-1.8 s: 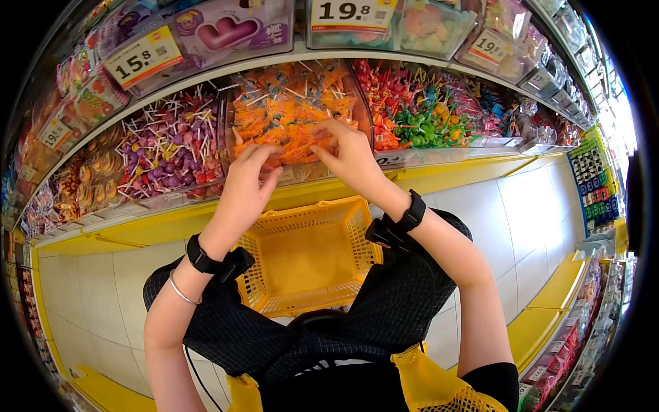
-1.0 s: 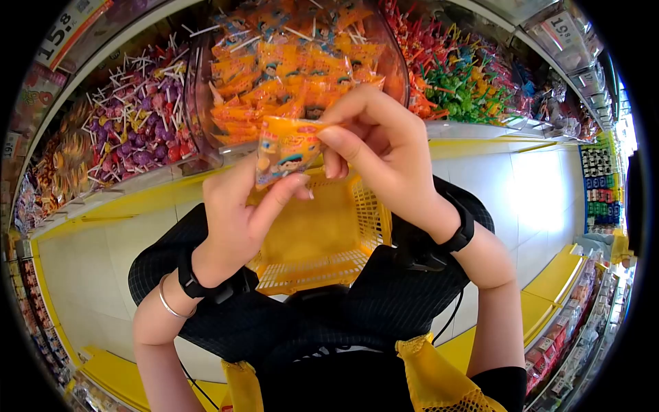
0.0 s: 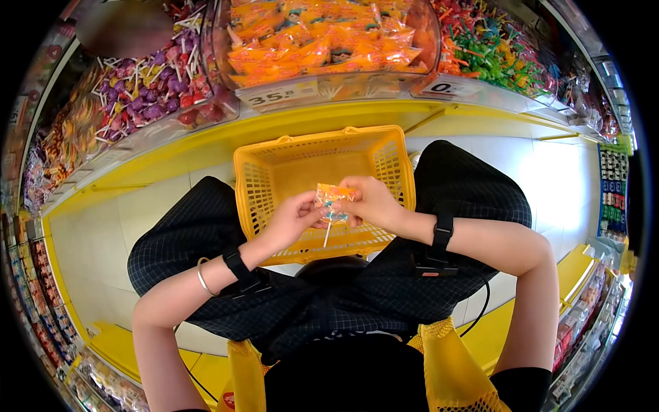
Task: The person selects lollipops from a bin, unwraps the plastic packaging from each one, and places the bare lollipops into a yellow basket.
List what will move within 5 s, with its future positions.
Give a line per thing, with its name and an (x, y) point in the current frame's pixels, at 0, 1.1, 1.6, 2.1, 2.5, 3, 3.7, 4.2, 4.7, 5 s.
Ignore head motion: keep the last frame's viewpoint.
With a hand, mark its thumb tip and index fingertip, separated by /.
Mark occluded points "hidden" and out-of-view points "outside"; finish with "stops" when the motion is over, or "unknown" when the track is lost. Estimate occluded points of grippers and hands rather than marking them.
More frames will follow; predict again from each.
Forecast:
orange-wrapped lollipop: (333, 203) (301, 184) (284, 175) stops
left hand: (327, 211)/(333, 201) (297, 181)/(298, 179) (284, 181)/(282, 172) (286, 194)/(284, 174) (360, 256)/(373, 244) (484, 341)/(486, 342) (483, 299)/(480, 307) (453, 315)/(456, 303) outside/(464, 8) (465, 11)/(453, 28)
right hand: (336, 205)/(340, 201) (294, 186)/(295, 177) (289, 189)/(285, 173) (289, 190)/(287, 190) (276, 195)/(293, 194) (306, 226)/(320, 211) (265, 221)/(281, 200) (282, 173)/(283, 168) (233, 339)/(205, 306) (233, 367)/(228, 355)

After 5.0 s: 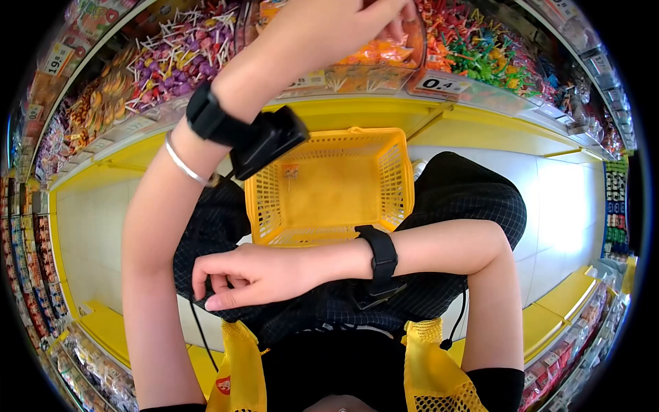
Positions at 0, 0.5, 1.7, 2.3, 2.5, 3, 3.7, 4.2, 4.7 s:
orange-wrapped lollipop: hidden hidden (316, 37) (303, 85) (299, 85) (293, 117) (302, 113) (307, 143) (302, 173)
left hand: (409, 2)/(406, 16) (287, 54)/(290, 52) (302, 37)/(301, 13) (299, 98)/(302, 92) (298, 95)/(302, 89) (301, 110)/(301, 104) (302, 103)/(301, 99) (308, 144)/(307, 135) (307, 173)/(306, 168)
right hand: (214, 303)/(212, 295) (387, 31)/(389, 33) (323, 40)/(335, 32) (307, 97)/(314, 86) (307, 95)/(329, 96) (307, 120)/(316, 107) (313, 119)/(322, 125) (324, 149)/(332, 144) (334, 160)/(342, 154)

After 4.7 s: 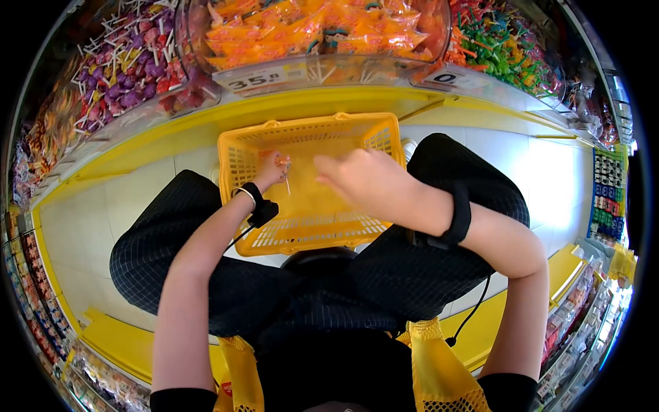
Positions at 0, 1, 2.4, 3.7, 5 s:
left hand: (288, 163)/(286, 157) (285, 155)/(278, 167) (303, 138)/(307, 125) (311, 114)/(306, 56) (309, 131)/(318, 86)
right hand: (324, 177)/(333, 168) (339, 180)/(335, 169) (378, 32)/(376, 18) (346, 61)/(353, 44) (344, 77)/(361, 82)

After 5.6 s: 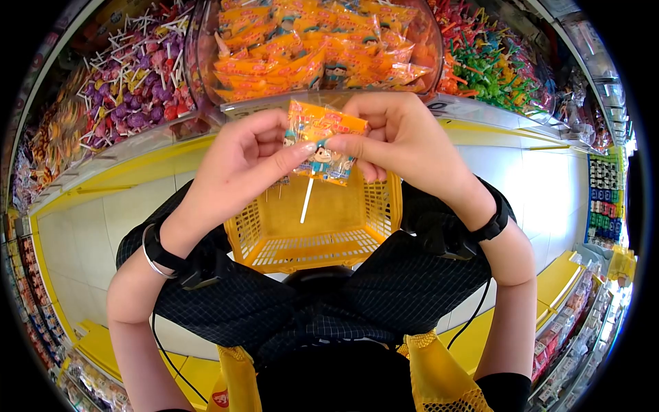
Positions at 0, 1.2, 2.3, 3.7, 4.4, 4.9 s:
orange-wrapped lollipop: (322, 142) (299, 174) (292, 177) hidden hidden hidden
orange-wrapped lollipop: hidden hidden hidden (424, 37) (325, 180) (315, 156)
left hand: (311, 143)/(319, 126) (291, 179)/(287, 175) (285, 171)/(283, 166) (312, 186)/(334, 152) (309, 195)/(307, 172) (285, 179)/(286, 164)
right hand: (333, 144)/(339, 143) (365, 125)/(364, 120) (372, 146)/(370, 137) (433, 63)/(438, 45) (315, 177)/(320, 141) (322, 150)/(334, 145)

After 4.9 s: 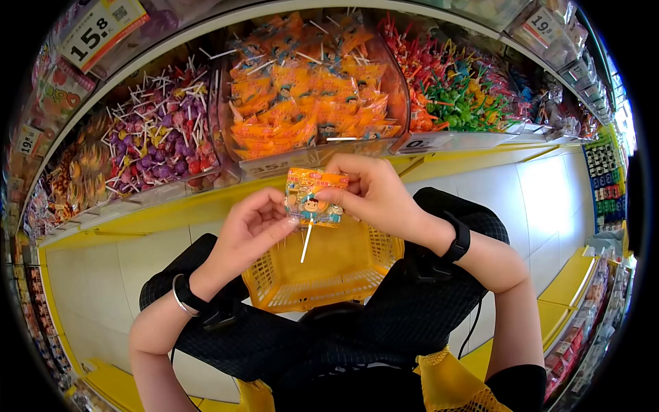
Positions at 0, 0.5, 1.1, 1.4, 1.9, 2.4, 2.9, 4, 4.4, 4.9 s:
orange-wrapped lollipop: (315, 197) (315, 199) (308, 212) (307, 212) (301, 213) (318, 215) (317, 213) (286, 244) (304, 225) (313, 222)
left hand: (294, 215)/(294, 204) (307, 233)/(307, 207) (303, 224)/(305, 197) (299, 222)/(302, 204) (298, 223)/(301, 206) (313, 226)/(312, 219) (301, 219)/(305, 211) (288, 245)/(288, 241) (311, 221)/(310, 218) (309, 222)/(304, 227)
right hand: (320, 191)/(329, 187) (316, 192)/(324, 191) (314, 207)/(321, 200) (320, 207)/(325, 201) (329, 223)/(329, 211) (334, 227)/(333, 212) (331, 221)/(325, 214) (347, 226)/(331, 212) (357, 217)/(339, 205) (367, 205)/(353, 191)

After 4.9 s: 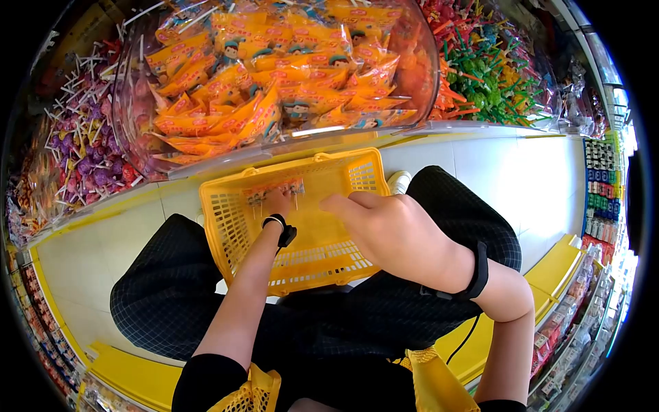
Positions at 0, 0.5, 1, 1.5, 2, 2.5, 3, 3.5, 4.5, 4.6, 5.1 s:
orange-wrapped lollipop: (293, 188) (293, 194) (292, 206) (292, 206) (292, 206) hidden hidden hidden hidden hidden hidden
orange-wrapped lollipop: hidden (368, 130) (379, 122) (377, 119) (252, 202) (283, 254) (268, 279) (255, 227) (289, 238) (298, 242) (300, 198)
left hand: (289, 188)/(284, 194) (308, 215)/(306, 213) (261, 258)/(271, 242) (262, 249)/(270, 231) (236, 242)/(228, 190) (263, 251)/(257, 247) (262, 250)/(254, 248) (251, 243)/(256, 211) (279, 243)/(263, 244) (288, 242)/(272, 240) (297, 200)/(293, 198)
right hand: (356, 223)/(337, 204) (374, 138)/(358, 119) (396, 110)/(398, 94) (386, 105)/(392, 88) (298, 206)/(309, 195) (288, 240)/(285, 216) (276, 273)/(287, 257) (275, 239)/(287, 229) (303, 239)/(309, 223) (314, 243)/(319, 232) (372, 229)/(360, 218)

